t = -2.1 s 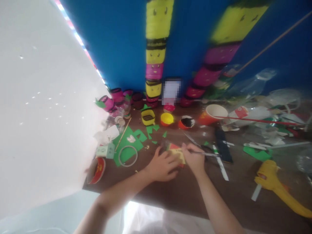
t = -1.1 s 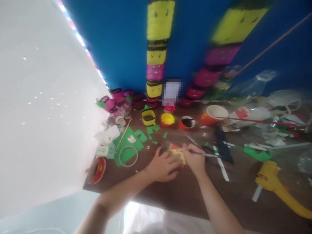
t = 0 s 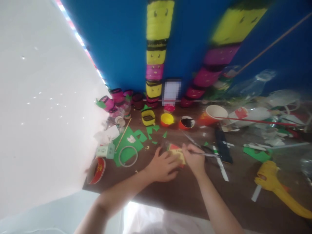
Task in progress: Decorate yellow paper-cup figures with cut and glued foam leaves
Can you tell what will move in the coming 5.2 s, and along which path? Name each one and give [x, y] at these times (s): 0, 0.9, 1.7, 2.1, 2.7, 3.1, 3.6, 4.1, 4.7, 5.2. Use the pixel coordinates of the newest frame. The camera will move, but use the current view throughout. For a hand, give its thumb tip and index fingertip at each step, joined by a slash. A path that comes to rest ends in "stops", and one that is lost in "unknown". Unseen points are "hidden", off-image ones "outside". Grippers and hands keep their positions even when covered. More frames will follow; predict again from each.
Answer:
grey pen with black grip: [204, 155] [203, 154] [204, 155] [204, 154] [204, 154] [204, 154] [203, 154] [209, 169] [206, 163] [204, 151]
left hand: [178, 172]/[182, 163] [178, 172]/[182, 163] [178, 172]/[182, 162] [177, 172]/[182, 163] [178, 172]/[182, 163] [178, 172]/[181, 163] [178, 172]/[182, 163] [170, 160]/[171, 157] [182, 172]/[180, 159] [185, 175]/[183, 157]
right hand: [183, 145]/[189, 155] [183, 145]/[188, 156] [183, 145]/[188, 155] [183, 145]/[188, 155] [183, 144]/[188, 155] [182, 144]/[188, 155] [183, 145]/[188, 156] [199, 155]/[196, 150] [191, 148]/[188, 145] [185, 138]/[183, 143]

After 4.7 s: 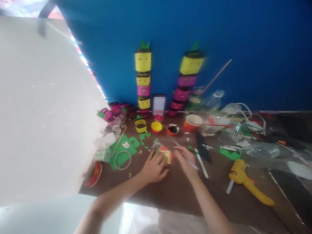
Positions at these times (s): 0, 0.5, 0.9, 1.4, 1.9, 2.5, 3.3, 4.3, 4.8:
grey pen with black grip: [187, 161] [180, 142] [174, 136] [173, 138] [169, 139] [168, 139] stops
right hand: [175, 149]/[173, 147] [170, 141]/[169, 146] [169, 142]/[175, 151] [170, 144]/[174, 152] [167, 145]/[173, 153] stops

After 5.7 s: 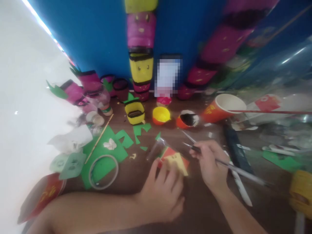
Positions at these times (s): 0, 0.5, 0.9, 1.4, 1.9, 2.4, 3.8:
grey pen with black grip: [224, 164] [224, 187] [214, 192] stops
small yellow paper piece: [176, 163] [173, 162] [172, 159] [169, 148] [161, 139] [164, 143] [166, 147]
black-handled scissors: [195, 142] [208, 153] [216, 161] [233, 160] [235, 228] [209, 204] [217, 232]
left hand: [184, 199]/[182, 172] [182, 199]/[182, 170] [172, 181]/[179, 166] [159, 157]/[167, 151] [158, 146]/[157, 139] [160, 151]/[161, 143] [159, 149]/[154, 144]
right hand: [201, 143]/[194, 147] [207, 152]/[188, 141] [212, 162]/[213, 166] [218, 159]/[219, 155] [187, 174]/[198, 186] [180, 171]/[187, 179] [192, 180]/[196, 187]

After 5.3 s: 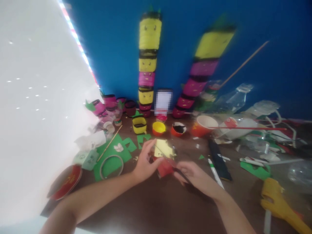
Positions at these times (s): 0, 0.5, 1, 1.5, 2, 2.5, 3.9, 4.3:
small yellow paper piece: [164, 149] [165, 155] [166, 150] [165, 151] [165, 154] [167, 152] [165, 156] [165, 157]
left hand: [162, 157]/[157, 139] [162, 164]/[163, 144] [161, 160]/[153, 141] [155, 150]/[156, 156] [154, 148]/[155, 154] [156, 150]/[156, 155] [156, 150]/[156, 155] [158, 152]/[157, 159]

